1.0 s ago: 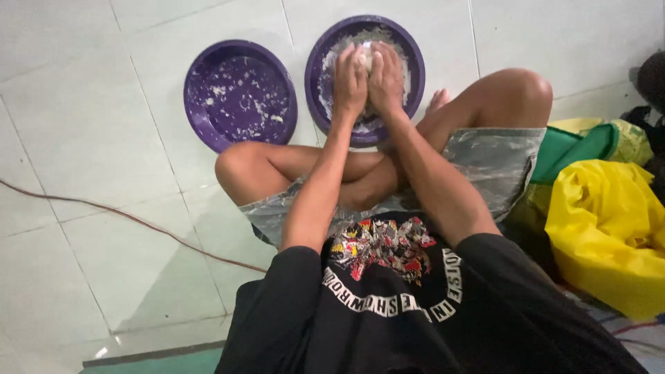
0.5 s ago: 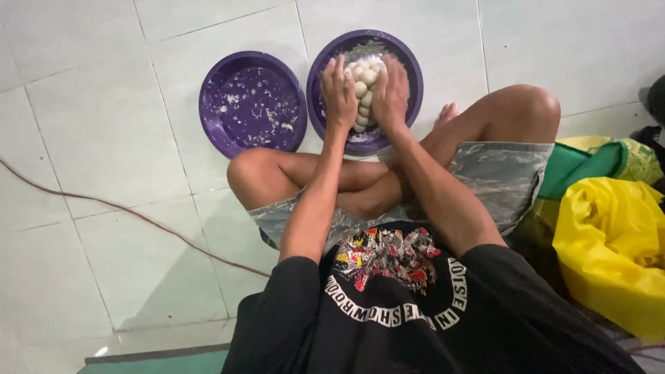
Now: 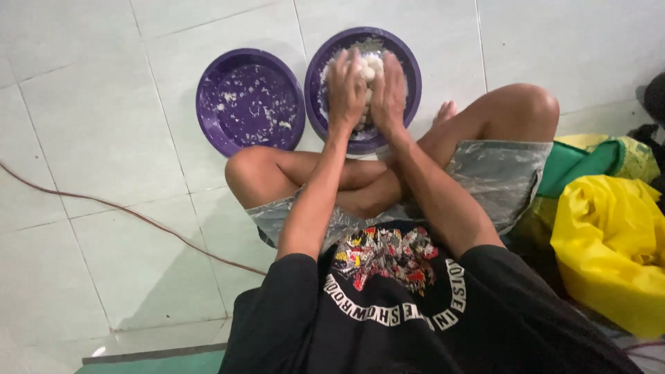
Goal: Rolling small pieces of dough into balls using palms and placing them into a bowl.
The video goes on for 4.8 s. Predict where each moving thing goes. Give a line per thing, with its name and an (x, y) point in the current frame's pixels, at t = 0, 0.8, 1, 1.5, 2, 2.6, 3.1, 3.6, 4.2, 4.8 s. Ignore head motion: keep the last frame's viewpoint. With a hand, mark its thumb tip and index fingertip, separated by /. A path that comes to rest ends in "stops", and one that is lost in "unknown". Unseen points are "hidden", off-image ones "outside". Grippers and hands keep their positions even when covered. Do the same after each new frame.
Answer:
left hand: (366, 77)/(363, 55) (349, 76)/(341, 52) (381, 88)/(370, 57) (362, 79)/(354, 50) (345, 77)/(337, 61) (322, 71)/(322, 46) (351, 66)/(350, 50) (353, 82)/(346, 63) (356, 76)/(356, 59) (357, 79)/(355, 59)
right hand: (378, 79)/(379, 57) (406, 69)/(409, 55) (397, 76)/(390, 62) (398, 74)/(390, 58) (378, 77)/(383, 60) (356, 90)/(378, 68) (370, 81)/(381, 63) (370, 80)/(373, 64) (374, 83)/(383, 65) (376, 84)/(386, 66)

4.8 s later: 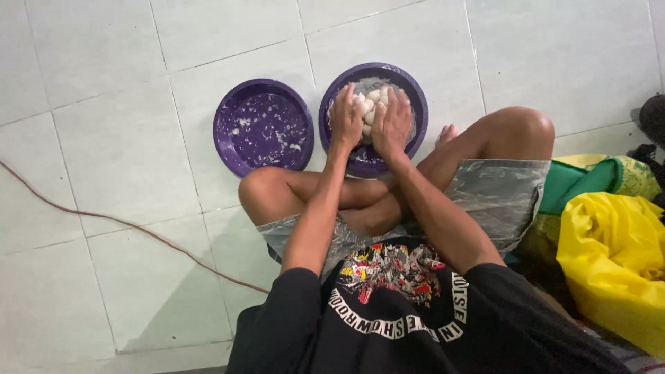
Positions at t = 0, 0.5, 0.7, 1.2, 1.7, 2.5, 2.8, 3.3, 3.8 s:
left hand: (359, 99)/(358, 81) (357, 103)/(349, 88) (357, 97)/(354, 85) (349, 95)/(349, 82) (347, 103)/(349, 89) (352, 101)/(356, 86) (352, 114)/(341, 100) (358, 104)/(358, 87) (353, 106)/(351, 90)
right hand: (377, 104)/(387, 87) (376, 95)/(381, 84) (373, 100)/(375, 88) (367, 97)/(371, 86) (371, 98)/(370, 86) (373, 111)/(382, 95) (375, 91)/(374, 84) (377, 104)/(377, 91) (382, 103)/(383, 91)

